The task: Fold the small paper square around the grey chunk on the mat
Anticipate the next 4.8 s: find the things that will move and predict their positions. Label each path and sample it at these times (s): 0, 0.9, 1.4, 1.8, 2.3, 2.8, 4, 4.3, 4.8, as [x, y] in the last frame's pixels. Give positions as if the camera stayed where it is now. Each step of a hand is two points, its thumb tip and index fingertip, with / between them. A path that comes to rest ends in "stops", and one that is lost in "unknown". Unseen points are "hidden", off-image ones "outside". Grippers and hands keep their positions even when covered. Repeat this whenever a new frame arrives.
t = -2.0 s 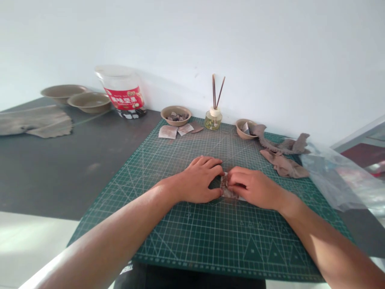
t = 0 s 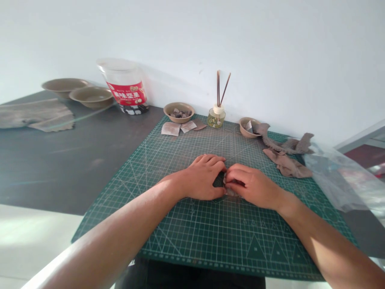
small grey-brown chunk: [226, 184] [237, 190] [234, 176] [239, 176] [233, 185] [234, 175] [235, 191] [238, 190] [232, 177]
right hand: [228, 185]/[227, 187] [239, 190]/[241, 194] [240, 180]/[243, 185] [241, 182]/[244, 185] [237, 189]/[240, 192] [238, 183]/[240, 186] [238, 190]/[240, 194] [238, 189]/[240, 193] [238, 184]/[239, 188]

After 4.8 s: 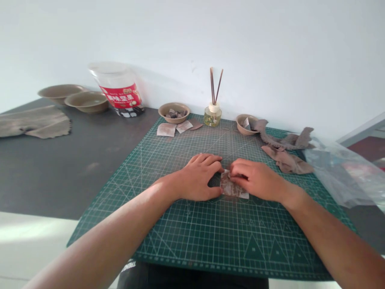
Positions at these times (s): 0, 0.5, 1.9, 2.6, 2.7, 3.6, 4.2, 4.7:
small grey-brown chunk: [230, 177] [237, 186] [235, 188] [232, 190] [231, 175] [227, 186] [228, 185] [223, 185]
right hand: [236, 184]/[238, 188] [237, 186]/[240, 190] [237, 187]/[240, 190] [237, 188]/[239, 191] [237, 182]/[240, 185] [231, 190]/[233, 194] [230, 190]/[233, 194] [226, 188]/[226, 191]

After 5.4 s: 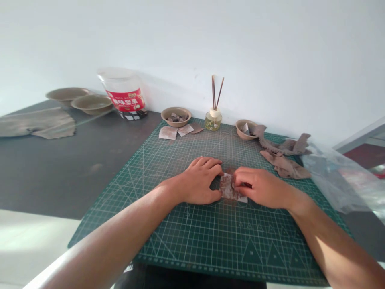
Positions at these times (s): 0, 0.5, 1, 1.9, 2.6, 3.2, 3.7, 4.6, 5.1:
small grey-brown chunk: [233, 185] [223, 190] [227, 178] [232, 192] [228, 189] [234, 183] [226, 192] [232, 175] [229, 192]
right hand: [233, 189]/[237, 192] [230, 190]/[233, 194] [232, 182]/[233, 185] [234, 190]/[236, 194] [234, 187]/[236, 191] [234, 188]/[237, 193] [231, 191]/[234, 194] [233, 183]/[237, 187] [232, 190]/[235, 194]

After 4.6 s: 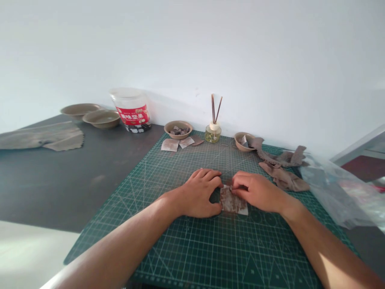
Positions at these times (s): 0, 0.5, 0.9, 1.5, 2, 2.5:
small grey-brown chunk: [232, 189] [229, 206] [225, 205] [235, 196] [229, 201] [230, 201]
left hand: [219, 209]/[223, 191] [221, 209]/[223, 191] [220, 210]/[223, 192] [220, 209]/[223, 192] [220, 210]/[223, 192] [219, 169]/[225, 177]
right hand: [233, 197]/[237, 201] [232, 204]/[236, 208] [232, 204]/[235, 208] [235, 201]/[239, 206] [232, 204]/[236, 208] [239, 182]/[242, 194]

